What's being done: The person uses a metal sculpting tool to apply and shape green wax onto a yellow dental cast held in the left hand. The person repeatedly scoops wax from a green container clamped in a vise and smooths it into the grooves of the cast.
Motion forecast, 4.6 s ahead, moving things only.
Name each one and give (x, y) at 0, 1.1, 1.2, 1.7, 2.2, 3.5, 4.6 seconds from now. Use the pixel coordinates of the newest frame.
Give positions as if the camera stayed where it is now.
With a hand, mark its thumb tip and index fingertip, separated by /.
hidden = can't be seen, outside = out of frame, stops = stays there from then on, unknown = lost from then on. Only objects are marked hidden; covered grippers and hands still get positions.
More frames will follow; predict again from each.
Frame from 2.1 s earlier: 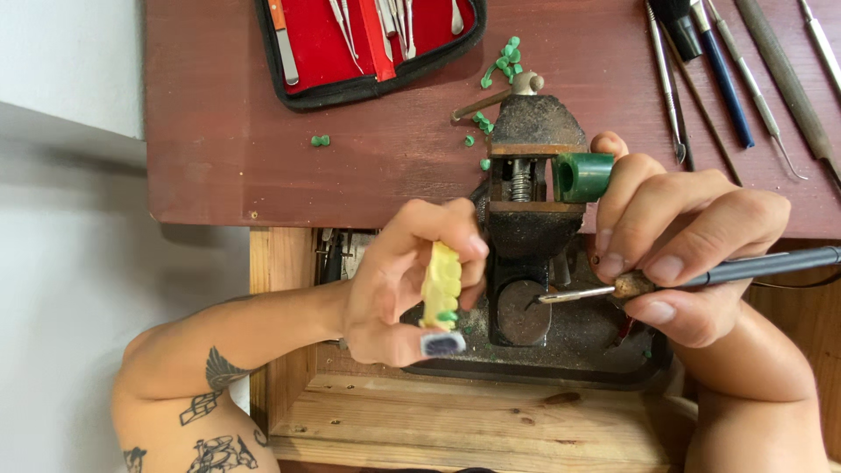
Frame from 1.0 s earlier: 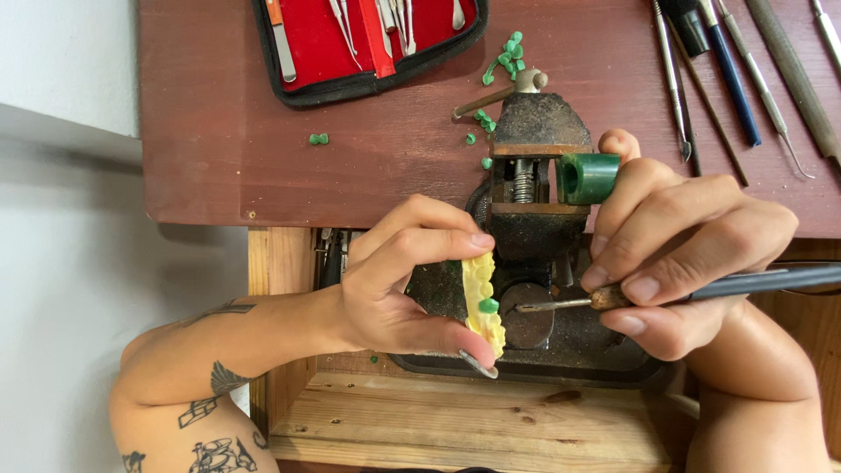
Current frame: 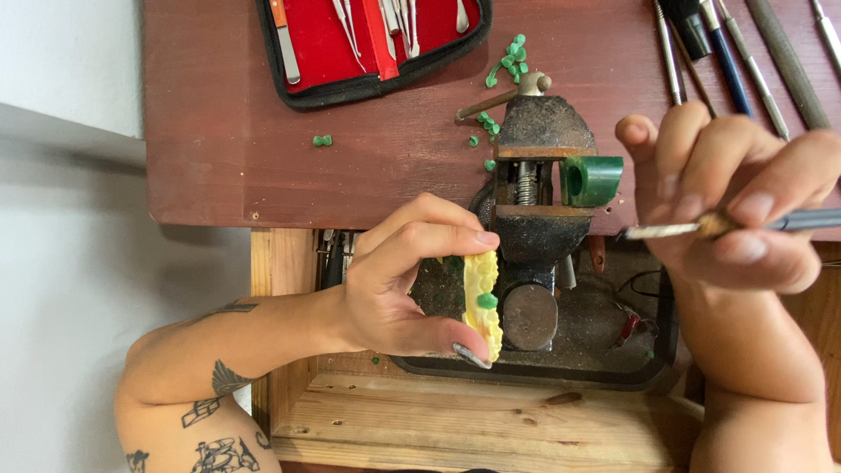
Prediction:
yellow dental cast: (481, 300) (495, 288) (494, 288) (494, 284) (494, 282) (488, 284) (487, 282)
metal sculpting tool with dark handle: (742, 223) (757, 179) (756, 179) (756, 180) (755, 186) (666, 287) (667, 286)
left hand: (485, 354)/(484, 242) (517, 358)/(480, 249) (517, 355)/(480, 249) (516, 348)/(482, 249) (517, 350)/(479, 245) (504, 343)/(479, 242) (501, 342)/(479, 240)
right hand: (731, 247)/(751, 218) (728, 193)/(762, 165) (728, 193)/(762, 165) (724, 194)/(762, 167) (727, 200)/(762, 166) (611, 295)/(634, 281) (612, 293)/(637, 283)

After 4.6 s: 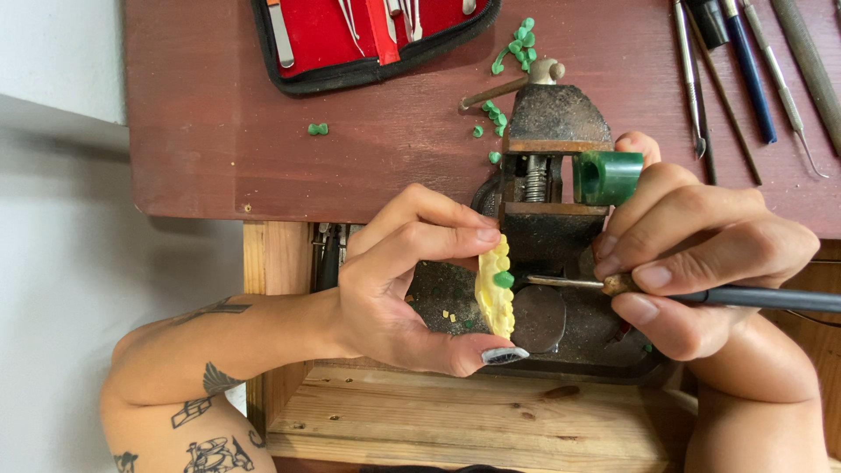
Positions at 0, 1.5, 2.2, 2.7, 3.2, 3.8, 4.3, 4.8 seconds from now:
yellow dental cast: (494, 285) (482, 290) (481, 292) (497, 299) (498, 302) (493, 290) (488, 287) (487, 287)
left hand: (509, 347)/(487, 241) (478, 335)/(489, 243) (478, 339)/(485, 247) (512, 342)/(490, 288) (515, 343)/(494, 288) (502, 328)/(481, 297) (491, 328)/(482, 307) (492, 329)/(480, 313)
right hand: (626, 297)/(654, 287) (610, 303)/(642, 292) (639, 298)/(669, 278) (636, 315)/(658, 295) (627, 318)/(649, 303) (640, 314)/(656, 299) (626, 318)/(639, 301) (627, 316)/(644, 304)

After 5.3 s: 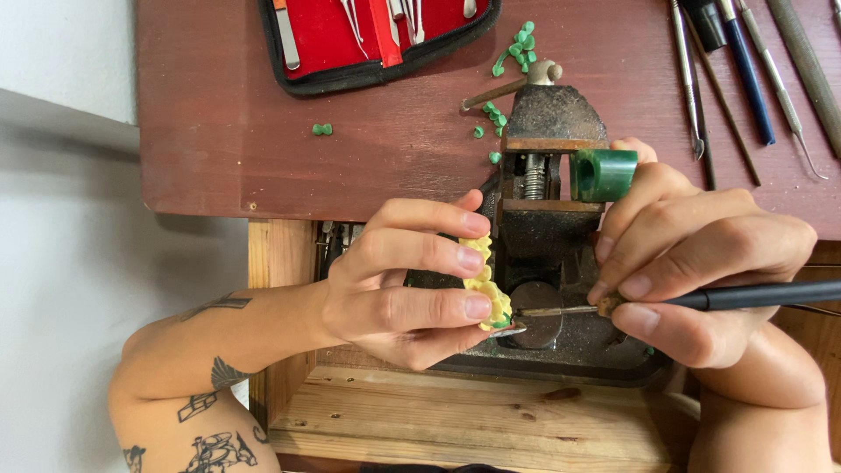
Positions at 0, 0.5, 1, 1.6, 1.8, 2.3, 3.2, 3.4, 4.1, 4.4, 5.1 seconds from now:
yellow dental cast: (485, 284) (485, 284) (485, 283) (460, 322) (477, 299) (484, 312) (485, 309) (485, 309) (483, 302) (480, 300) (477, 288)
metal sculpting tool with dark handle: (679, 302) (680, 303) (680, 304) (715, 289) (712, 285) (694, 297) (686, 298) (686, 297) (689, 295) (691, 289) (689, 288)
left hand: (489, 325)/(476, 307) (486, 326)/(480, 307) (488, 323)/(478, 306) (418, 345)/(477, 256) (409, 304)/(483, 249) (437, 349)/(494, 264) (438, 336)/(495, 258) (434, 330)/(493, 260) (431, 305)/(497, 253) (428, 302)/(499, 255) (411, 267)/(511, 245)
right hand: (619, 310)/(636, 299) (618, 313)/(635, 301) (616, 316)/(635, 302) (671, 307)/(695, 281) (666, 298)/(702, 273) (643, 318)/(679, 286) (626, 314)/(667, 289) (624, 318)/(666, 292) (623, 312)/(667, 287) (630, 303)/(666, 284) (631, 299)/(663, 279)

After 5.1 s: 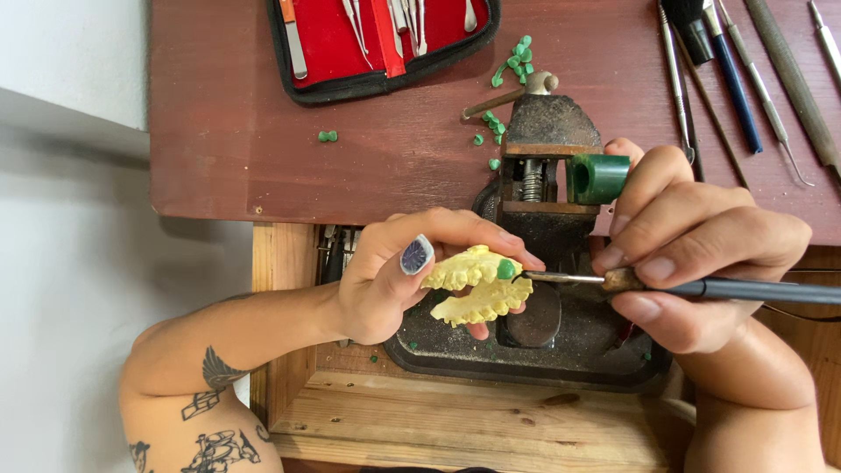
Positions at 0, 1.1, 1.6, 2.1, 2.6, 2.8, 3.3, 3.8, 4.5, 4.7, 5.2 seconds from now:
yellow dental cast: (480, 285) (480, 285) (482, 302) (485, 305) (490, 307) (487, 315) (494, 294) (506, 298) (502, 294) (489, 311) (475, 292)
metal sculpting tool with dark handle: (682, 285) (690, 278) (683, 290) (688, 291) (698, 284) (723, 261) (767, 157) (759, 142) (753, 143) stops
left hand: (419, 262)/(512, 246) (419, 260)/(512, 248) (439, 304)/(509, 267) (445, 315)/(511, 273) (452, 323)/(512, 275) (451, 356)/(504, 275) (507, 358)/(492, 310) (503, 334)/(484, 329) (492, 322)/(480, 362) (467, 351)/(476, 391) (458, 351)/(444, 313)
right hand: (627, 296)/(657, 278) (641, 293)/(674, 268) (632, 306)/(661, 282) (638, 304)/(670, 283) (653, 300)/(682, 277) (692, 286)/(711, 251) (758, 160)/(780, 140) (749, 144)/(768, 123) (740, 146)/(762, 124) stops

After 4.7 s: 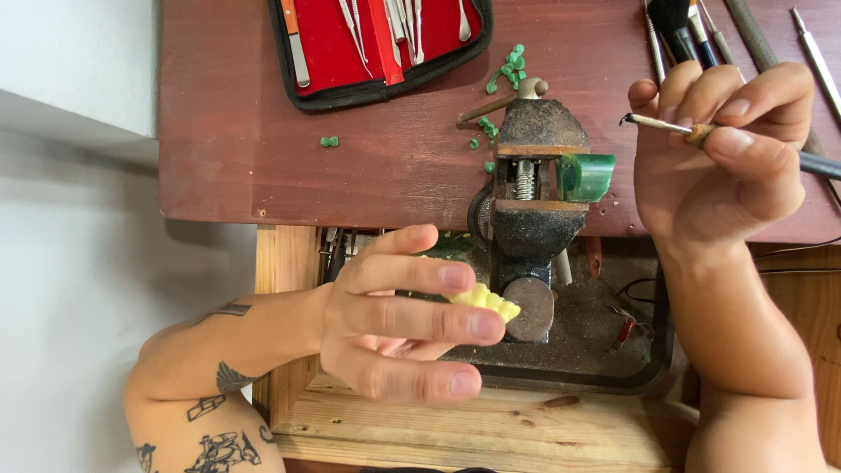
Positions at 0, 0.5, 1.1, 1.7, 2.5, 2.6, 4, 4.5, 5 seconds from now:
yellow dental cast: (481, 301) (467, 280) (462, 292) (449, 246) (461, 262) (462, 264) (470, 273) (463, 267) (465, 254)
metal sculpting tool with dark handle: (733, 143) (733, 145) (732, 144) (734, 144) (729, 144) (728, 144) (733, 166) stops
left hand: (461, 340)/(469, 376) (452, 339)/(436, 297) (438, 372)/(439, 259) (375, 209)/(447, 196) (375, 229)/(458, 212) (380, 245)/(458, 214) (458, 267)/(484, 199) (456, 253)/(456, 182) (455, 264)/(470, 176)
right hand: (720, 143)/(737, 123) (720, 145)/(736, 124) (721, 146)/(737, 126) (719, 144)/(736, 123) (717, 145)/(736, 124) (716, 148)/(736, 124) (713, 174)/(733, 149) stops

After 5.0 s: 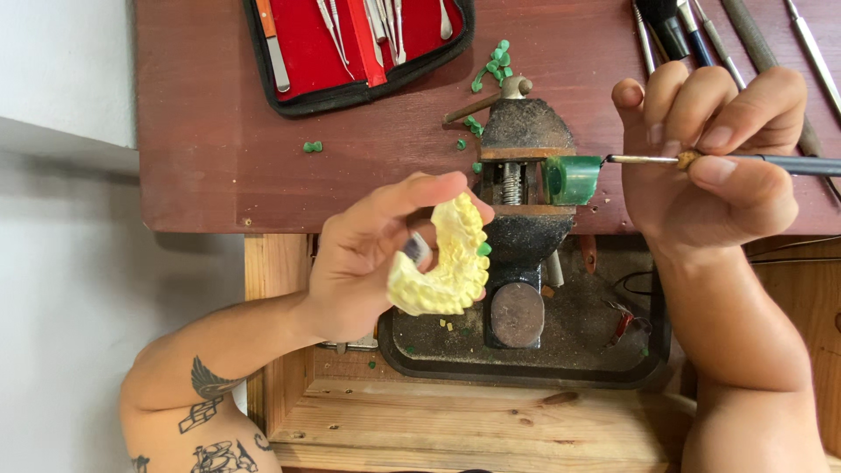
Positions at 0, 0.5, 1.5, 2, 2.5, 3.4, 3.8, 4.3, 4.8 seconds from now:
yellow dental cast: (449, 263) (449, 261) (450, 266) (447, 262) (438, 238) (454, 260) (454, 260) (441, 227) (447, 233)
metal sculpting tool with dark handle: (723, 162) (726, 162) (724, 162) (722, 161) (687, 276) (632, 303) (629, 304) (632, 293) (628, 299)
left hand: (440, 274)/(452, 182) (432, 317)/(454, 174) (417, 304)/(419, 195) (417, 302)/(413, 197) (392, 251)/(434, 139) (421, 296)/(464, 195) (424, 290)/(458, 191) (389, 223)/(459, 147) (404, 253)/(461, 154)
right hand: (706, 169)/(726, 142) (705, 168)/(725, 145) (703, 166)/(723, 143) (706, 168)/(725, 145) (654, 297)/(704, 266) (593, 311)/(628, 306) (587, 312)/(625, 311) (602, 304)/(641, 293) (595, 321)/(626, 299)

